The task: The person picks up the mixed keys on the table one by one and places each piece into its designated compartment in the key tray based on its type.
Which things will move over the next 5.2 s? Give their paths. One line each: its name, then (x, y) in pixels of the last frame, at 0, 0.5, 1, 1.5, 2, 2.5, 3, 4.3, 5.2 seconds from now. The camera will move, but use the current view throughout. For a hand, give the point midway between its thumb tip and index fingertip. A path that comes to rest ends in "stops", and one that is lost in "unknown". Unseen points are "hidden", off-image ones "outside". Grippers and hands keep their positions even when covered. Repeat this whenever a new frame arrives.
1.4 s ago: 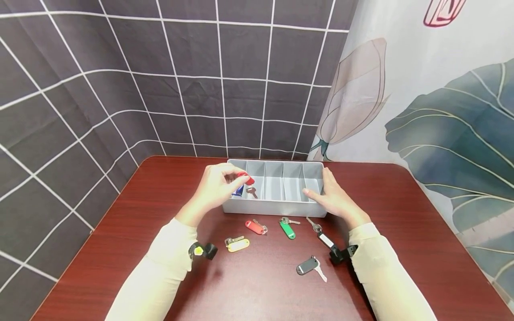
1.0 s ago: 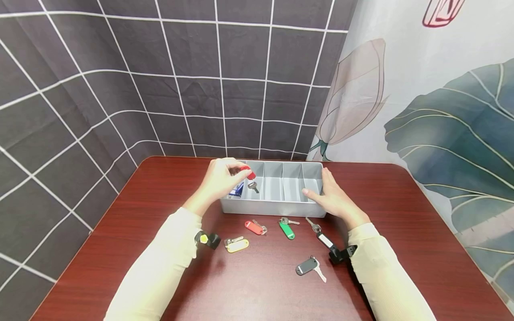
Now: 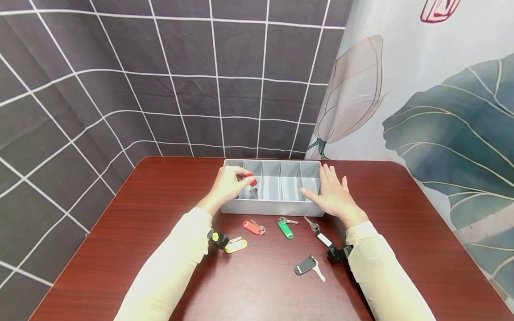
key with red tag: (252, 182) (253, 184) (253, 187) (253, 195) stops
left hand: (256, 177) (257, 180) (258, 182) (257, 182) (252, 204) (250, 219) (254, 225) (254, 229) (251, 234)

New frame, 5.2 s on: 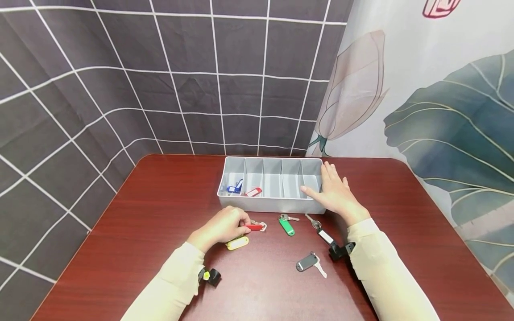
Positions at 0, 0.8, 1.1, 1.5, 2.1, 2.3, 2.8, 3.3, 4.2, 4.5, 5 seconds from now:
key with red tag: (255, 227) (258, 223) (257, 218) (257, 214) (254, 201) (252, 197) (252, 184) (254, 176) (258, 180) stops
left hand: (252, 231) (255, 226) (254, 220) (254, 215) (251, 201) (249, 196) (250, 181) (252, 172) (260, 176) (260, 177) (258, 173)

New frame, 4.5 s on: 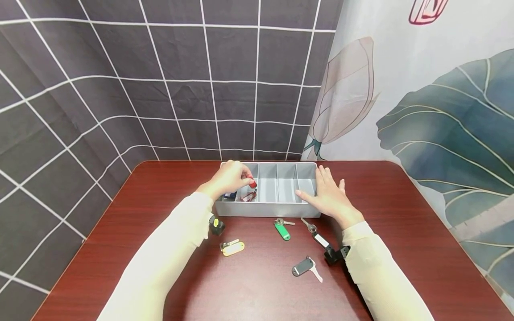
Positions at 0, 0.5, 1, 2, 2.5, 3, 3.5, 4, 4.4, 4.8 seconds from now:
key with yellow tag: (233, 248) (233, 248) (233, 248) (233, 248) (233, 248) (235, 246) (237, 243) (235, 233) (236, 232) (239, 229)
left hand: (255, 181) (253, 177) (249, 182) (231, 241) (232, 251) (231, 250) (234, 247) (231, 241) (230, 238) (236, 233)

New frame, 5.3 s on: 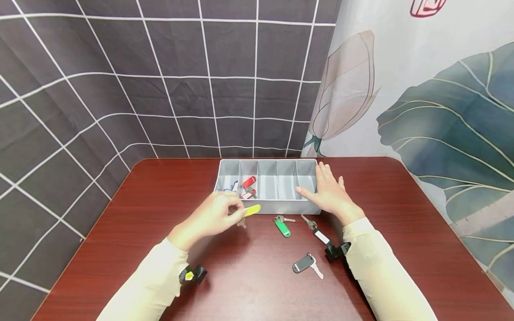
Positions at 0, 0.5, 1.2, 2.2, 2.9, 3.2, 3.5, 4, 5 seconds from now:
key with yellow tag: (251, 211) (265, 184) (269, 176) (264, 192) stops
left hand: (247, 215) (260, 185) (266, 176) (266, 180) (272, 205) (277, 217) (284, 223) (288, 229) (283, 229)

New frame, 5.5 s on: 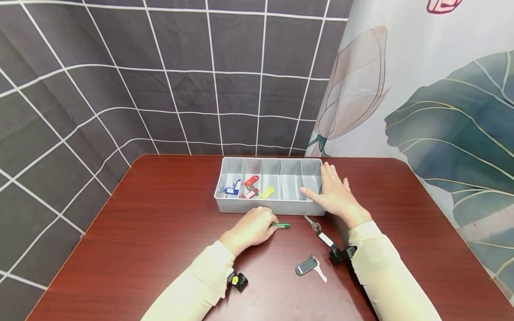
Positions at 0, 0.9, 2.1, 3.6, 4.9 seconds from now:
key with green tag: (281, 226) (284, 216) (285, 182) (291, 180) (294, 197)
left hand: (280, 230) (282, 219) (284, 185) (293, 180) (294, 176)

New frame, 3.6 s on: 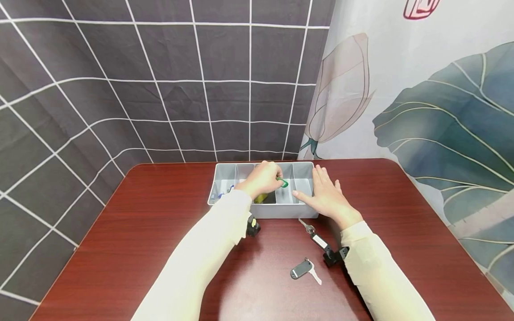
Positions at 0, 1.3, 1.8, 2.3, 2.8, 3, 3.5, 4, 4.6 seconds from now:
key with green tag: (283, 183) (287, 200) stops
left hand: (285, 183) (285, 179) (258, 171) (232, 181) (227, 189) stops

